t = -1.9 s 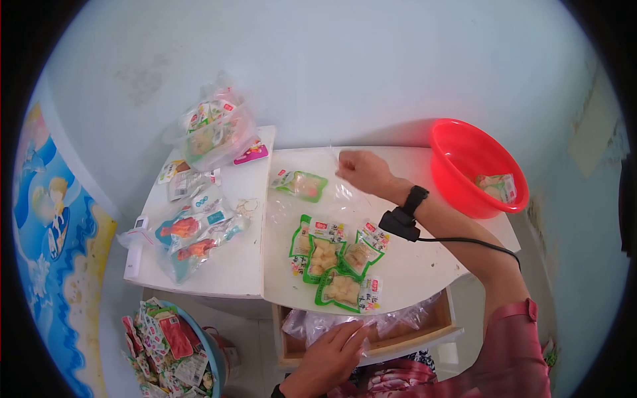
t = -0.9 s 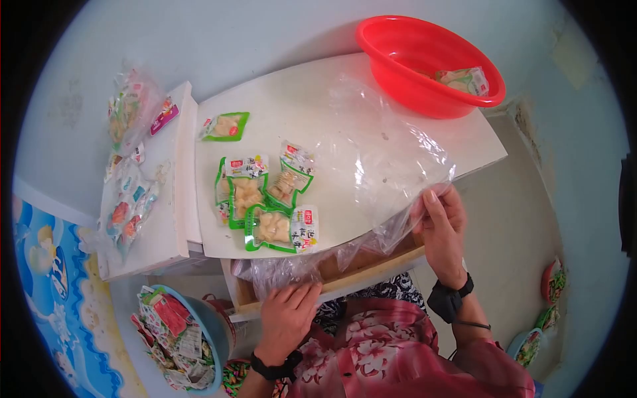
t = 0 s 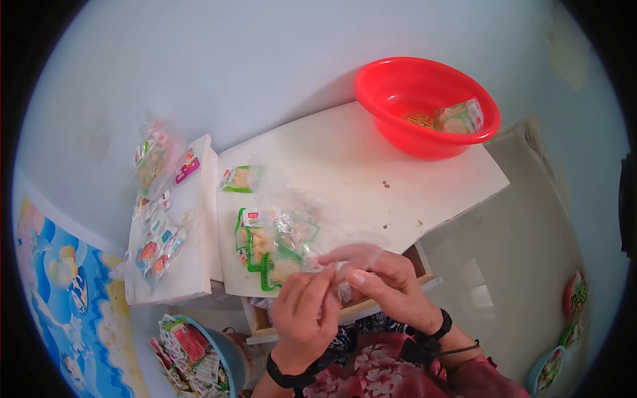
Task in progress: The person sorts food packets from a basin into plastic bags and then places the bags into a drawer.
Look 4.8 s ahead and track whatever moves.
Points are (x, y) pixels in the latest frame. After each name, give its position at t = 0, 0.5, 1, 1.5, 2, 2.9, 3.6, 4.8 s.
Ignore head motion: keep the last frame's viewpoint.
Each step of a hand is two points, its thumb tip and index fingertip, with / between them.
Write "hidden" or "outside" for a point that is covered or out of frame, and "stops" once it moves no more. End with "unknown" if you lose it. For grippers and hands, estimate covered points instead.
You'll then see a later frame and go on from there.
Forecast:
clear plastic zip bag: (309, 229) (257, 260) (193, 311) (224, 277) (271, 216) (330, 260) (319, 257) (313, 262)
green-edged snack packet: (287, 272) (287, 272) (287, 272) (358, 225) (387, 218) (312, 260) (303, 249) (303, 249)
green-edged snack packet: (301, 225) (301, 225) (301, 225) (301, 225) (301, 225) (301, 225) (301, 225) (378, 198)
left hand: (328, 286)/(331, 266) (205, 312)/(192, 302) (204, 341)/(192, 337) (264, 288)/(261, 284) (280, 224)/(278, 224) (360, 288)/(356, 287) (320, 281)/(315, 264) (354, 309)/(325, 288)
right hand: (353, 275)/(343, 282) (328, 297)/(309, 283) (305, 296)/(295, 269) (382, 239)/(368, 216) (405, 222)/(398, 222) (339, 280)/(330, 283) (366, 269)/(361, 274) (400, 194)/(401, 189)

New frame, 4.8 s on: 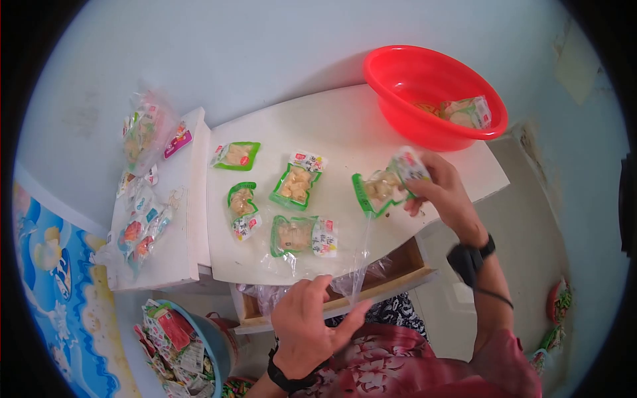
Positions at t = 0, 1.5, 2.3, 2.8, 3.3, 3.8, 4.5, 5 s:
clear plastic zip bag: (317, 249) (310, 250) (336, 229) (342, 230) (340, 236) stops
green-edged snack packet: (303, 237) (289, 234) (311, 224) (319, 223) stops
green-edged snack packet: (388, 184) (296, 268) (326, 253) (333, 253) (326, 260) stops
green-edged snack packet: (299, 181) (299, 181) (299, 181) (299, 181) (299, 181) (299, 181) (296, 182) (404, 163)
left hand: (358, 302)/(330, 279) (352, 286)/(342, 272) (382, 226)/(384, 213) (319, 271)/(278, 230) (306, 275)/(311, 252) (343, 283)/(334, 241) (327, 284)/(337, 252) (317, 277)/(320, 247)
right hand: (411, 182)/(411, 177) (339, 280)/(333, 282) (364, 225)/(347, 203) (363, 233)/(363, 226) (355, 240)/(359, 232) (350, 171)/(358, 177) (304, 181)/(310, 171) (436, 157)/(423, 153)

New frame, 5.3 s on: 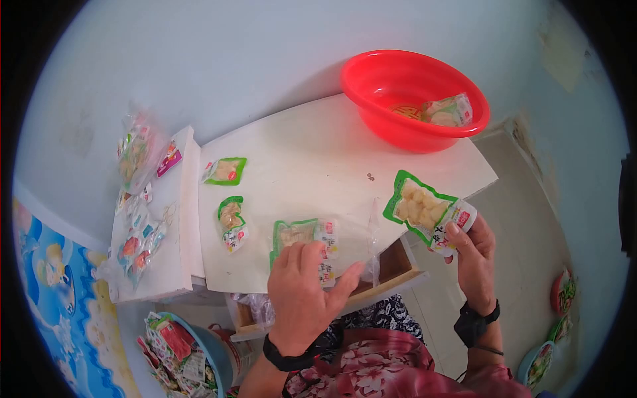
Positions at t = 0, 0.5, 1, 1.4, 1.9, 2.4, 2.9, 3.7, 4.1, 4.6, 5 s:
clear plastic zip bag: (324, 244) (328, 247) (324, 247) (327, 248) (327, 242) (328, 245) (317, 247) (338, 243) (337, 242) (330, 246) (329, 249)
green-edged snack packet: (303, 234) (303, 234) (303, 234) (289, 240) (301, 244) (304, 243) (304, 243) (304, 243) (304, 243) (295, 246) (301, 245)
green-edged snack packet: (309, 269) (309, 269) (309, 269) (295, 276) (298, 268) (304, 269) (304, 269) (304, 269) (304, 269) (286, 269) (295, 271)
green-edged snack packet: (428, 211) (421, 235) (378, 251) (329, 241) (307, 223) (312, 222) stops
green-edged snack packet: (232, 223) (232, 223) (232, 223) (232, 223) (232, 223) (232, 218) (287, 240) (436, 248) (383, 250) (332, 257) (331, 262)
left hand: (348, 266)/(323, 251) (373, 259)/(356, 254) (366, 264)/(365, 264) (376, 269)/(380, 256) (357, 283)/(355, 266) (245, 239)/(223, 218) (258, 270)/(251, 255) (389, 278)/(368, 261) (378, 268)/(378, 264) (379, 281)/(379, 269) (279, 287)/(271, 267)
right hand: (452, 224)/(445, 214) (447, 244)/(439, 234) (406, 249)/(395, 241) (357, 247)/(345, 243) (342, 228)/(332, 222) (418, 238)/(411, 234) (373, 300)/(371, 258) (446, 255)/(436, 250) (400, 258)/(389, 258) (351, 257)/(341, 247) (355, 254)/(349, 254)

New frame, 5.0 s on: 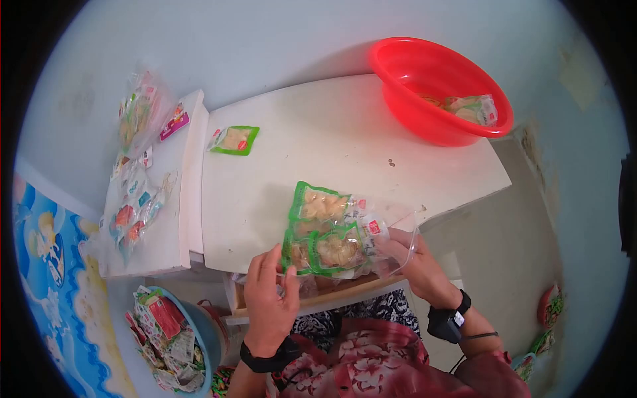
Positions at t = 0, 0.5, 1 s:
clear plastic zip bag: (346, 234) (351, 232) (343, 219)
green-edged snack packet: (314, 227) (326, 220) (320, 211)
green-edged snack packet: (307, 255) (334, 255) (329, 244)
green-edged snack packet: (345, 248) (339, 242) (327, 233)
left hand: (289, 271)/(282, 248) (304, 265)/(304, 248) (327, 250)/(308, 247)
right hand: (376, 242)/(368, 241) (364, 243)/(361, 243) (386, 221)/(383, 222)

